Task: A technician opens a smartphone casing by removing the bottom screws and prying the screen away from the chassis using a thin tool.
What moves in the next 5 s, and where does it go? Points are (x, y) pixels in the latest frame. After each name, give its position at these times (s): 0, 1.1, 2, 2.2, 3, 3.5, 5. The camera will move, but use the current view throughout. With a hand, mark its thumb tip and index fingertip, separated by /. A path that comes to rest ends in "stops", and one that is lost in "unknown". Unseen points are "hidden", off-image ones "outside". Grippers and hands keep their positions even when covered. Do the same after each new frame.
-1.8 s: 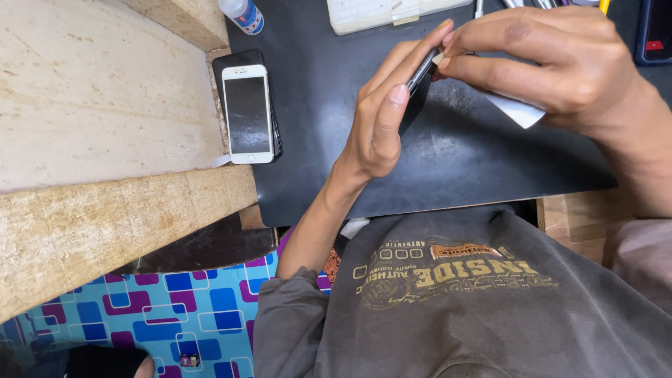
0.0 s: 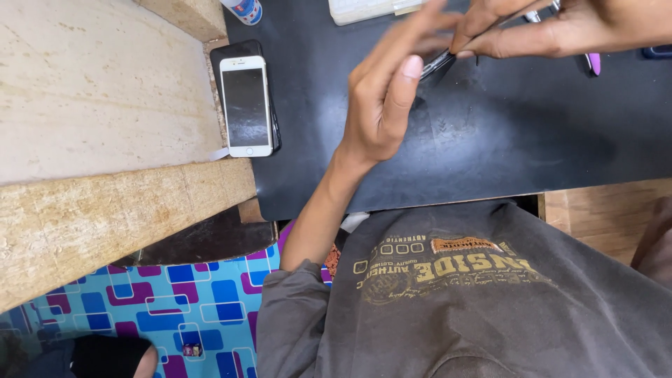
black smartphone: (433, 71) (423, 75) (410, 58) (408, 59) (413, 62) (424, 64) (429, 63)
thin metal pry card: hidden hidden hidden (488, 15) (492, 16) (501, 21) (502, 89)
left hand: (412, 61)/(440, 7) (463, 64)/(424, 50) (464, 54)/(424, 22) (450, 49)/(425, 25) (444, 49)/(429, 35) (452, 53)/(436, 37) (470, 43)/(447, 36)

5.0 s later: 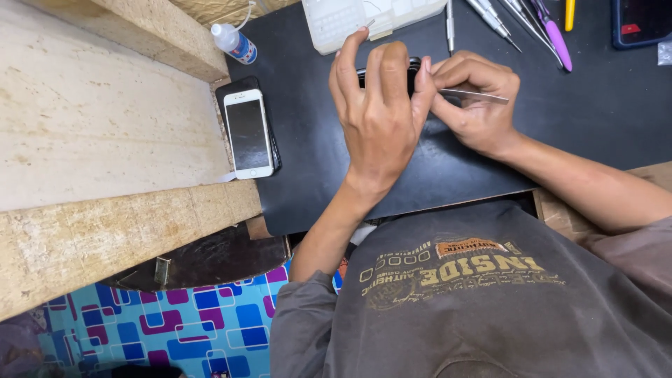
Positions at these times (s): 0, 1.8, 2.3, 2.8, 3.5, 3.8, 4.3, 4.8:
black smartphone: (391, 78) (394, 93) (386, 101) (385, 106) (383, 115) (376, 118) stops
thin metal pry card: (472, 93) (515, 40) (425, 44) (431, 49) (438, 59) (416, 67) (413, 64) (402, 61)
left hand: (424, 57)/(403, 54) (424, 68)/(377, 65) (428, 79)/(367, 75) (423, 85)/(364, 83) (420, 108)/(361, 108) (423, 113)/(351, 110) (419, 116)/(353, 112) (425, 116)/(356, 114)
right hand: (420, 80)/(431, 89) (442, 45)/(438, 40) (390, 75)/(394, 69) (389, 80)/(393, 74) (388, 83)/(393, 72) (377, 94)/(384, 93) (378, 91)/(385, 95) (378, 93)/(380, 84)

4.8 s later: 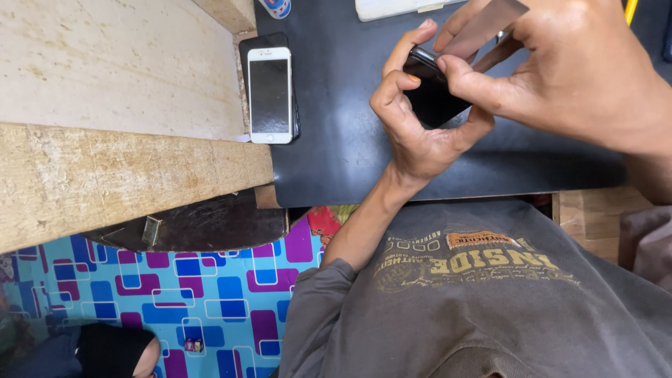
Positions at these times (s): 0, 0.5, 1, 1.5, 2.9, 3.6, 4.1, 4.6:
black smartphone: (436, 90) (452, 56) (456, 51) (453, 51) (457, 43) (459, 49) (461, 45) (463, 52)
thin metal pry card: (483, 28) outside outside outside outside outside outside outside
left hand: (486, 96)/(416, 82) (508, 51)/(431, 50) (508, 50)/(433, 43) (505, 49)/(425, 43) (511, 46)/(427, 40) (508, 50)/(436, 41) (505, 54)/(439, 51) (503, 58)/(440, 55)
right hand: (445, 62)/(452, 52) (458, 24)/(460, 14) (463, 24)/(466, 16) (449, 19)/(445, 8) outside (449, 1)/outside unknown

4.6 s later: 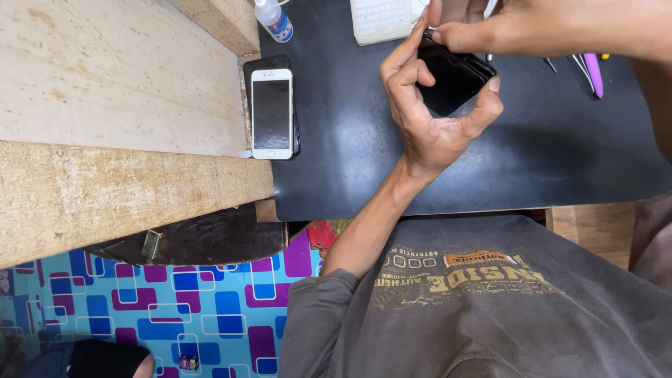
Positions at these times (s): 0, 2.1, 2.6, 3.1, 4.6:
black smartphone: (454, 78) (439, 88) (403, 80) (397, 68) (399, 87)
thin metal pry card: (454, 11) hidden hidden hidden (493, 39)
left hand: (491, 84)/(433, 81) (479, 95)/(404, 57) (396, 91)/(402, 38) (441, 64)/(364, 42) (440, 88)/(369, 66)

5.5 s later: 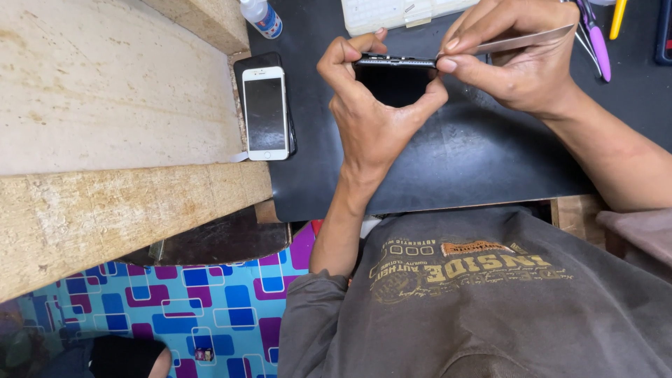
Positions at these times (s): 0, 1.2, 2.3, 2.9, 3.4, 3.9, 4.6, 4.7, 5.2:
black smartphone: (395, 80) (395, 79) (394, 90) (397, 103) (423, 116) (418, 140) (423, 94) stops
thin metal pry card: (511, 43) (511, 49) hidden hidden (559, 10) stops
left hand: (439, 80)/(359, 58) (438, 78)/(363, 56) (441, 84)/(368, 66) (389, 81)/(340, 41) (405, 46)/(452, 33) (390, 72)/(428, 66) (302, 199)/(300, 180) (319, 204)/(313, 188) (392, 251)/(362, 250)
right hand: (435, 63)/(457, 50) (439, 68)/(452, 59) (544, 16)/(575, 42) (567, 5)/(604, 28) (449, 133)/(414, 86) (429, 157)/(407, 98) (433, 127)/(425, 56) stops

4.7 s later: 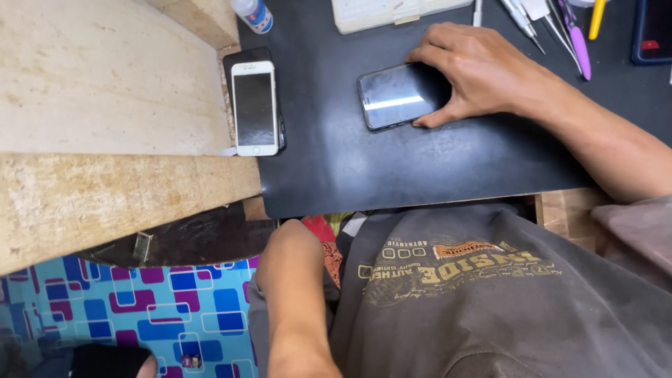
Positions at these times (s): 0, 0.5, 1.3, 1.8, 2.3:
left hand: (302, 194)/(295, 178) (375, 240)/(344, 239) (390, 126)/(380, 74) (387, 128)/(378, 77) (387, 133)/(376, 79)

